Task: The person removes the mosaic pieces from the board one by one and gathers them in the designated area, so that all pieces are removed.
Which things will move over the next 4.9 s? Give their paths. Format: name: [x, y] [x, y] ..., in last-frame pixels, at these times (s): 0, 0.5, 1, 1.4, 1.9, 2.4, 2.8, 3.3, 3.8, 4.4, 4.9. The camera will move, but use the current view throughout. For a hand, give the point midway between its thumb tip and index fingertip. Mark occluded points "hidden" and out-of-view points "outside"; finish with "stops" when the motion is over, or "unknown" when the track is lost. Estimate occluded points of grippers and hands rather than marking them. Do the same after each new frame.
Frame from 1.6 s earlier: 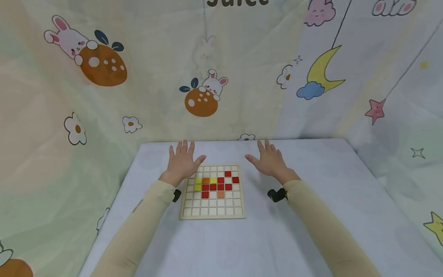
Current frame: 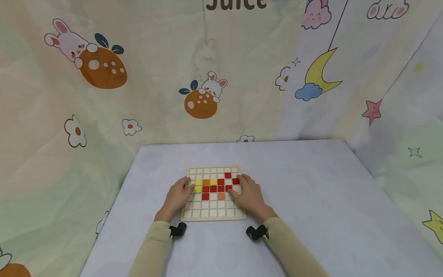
red square mosaic tile: [236, 181] [236, 181] [235, 181] [235, 181] [235, 181] [235, 181] [235, 181] [242, 175] [250, 175] stops
right hand: [235, 184] [237, 181] [237, 181] [237, 182] [237, 182] [236, 182] [236, 182] [242, 177] [251, 176] stops

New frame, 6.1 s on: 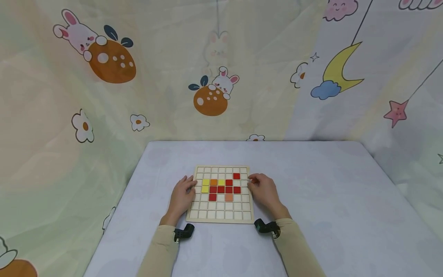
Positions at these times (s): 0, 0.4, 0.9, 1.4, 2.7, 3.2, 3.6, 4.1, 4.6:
red square mosaic tile: [237, 190] [237, 190] [236, 189] [236, 190] [244, 184] [257, 179] [264, 178] [269, 180] [268, 179]
right hand: [251, 182] [240, 187] [237, 191] [237, 191] [245, 186] [257, 181] [266, 180] [272, 180] [271, 179]

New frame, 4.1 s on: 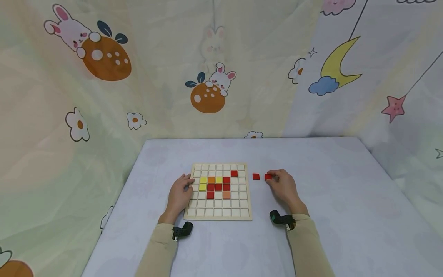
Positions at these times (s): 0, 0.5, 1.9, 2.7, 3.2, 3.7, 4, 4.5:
right hand: [270, 178] [269, 177] [269, 177] [253, 177] [236, 185] [224, 196] stops

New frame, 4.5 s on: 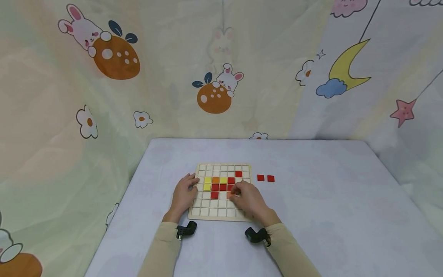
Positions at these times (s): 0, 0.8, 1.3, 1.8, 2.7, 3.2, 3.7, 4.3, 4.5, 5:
orange square mosaic tile: [230, 195] [231, 195] [231, 196] [231, 195] [246, 186] [257, 181] [267, 178] [277, 176] [282, 176] [285, 178]
right hand: [232, 198] [232, 197] [231, 198] [230, 197] [246, 187] [259, 181] [269, 179] [279, 177] [284, 178] [287, 179]

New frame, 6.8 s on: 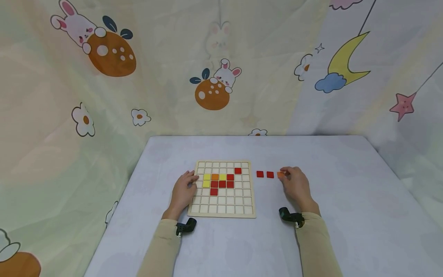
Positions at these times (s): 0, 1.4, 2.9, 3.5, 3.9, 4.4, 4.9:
right hand: [284, 175] [247, 174] [238, 172] [238, 172] [238, 171] [239, 171] [244, 175]

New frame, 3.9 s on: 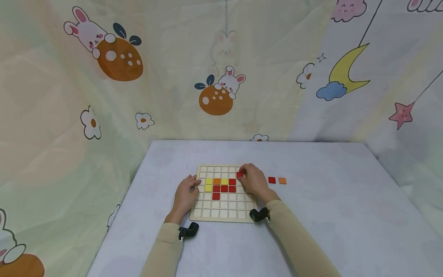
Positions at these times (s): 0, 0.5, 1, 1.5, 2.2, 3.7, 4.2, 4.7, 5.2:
red square mosaic tile: [239, 175] [241, 175] [247, 178] [254, 181] [261, 183] [288, 180] [292, 179] stops
right hand: [240, 176] [241, 175] [246, 179] [254, 182] [263, 185] [291, 181] [295, 181] stops

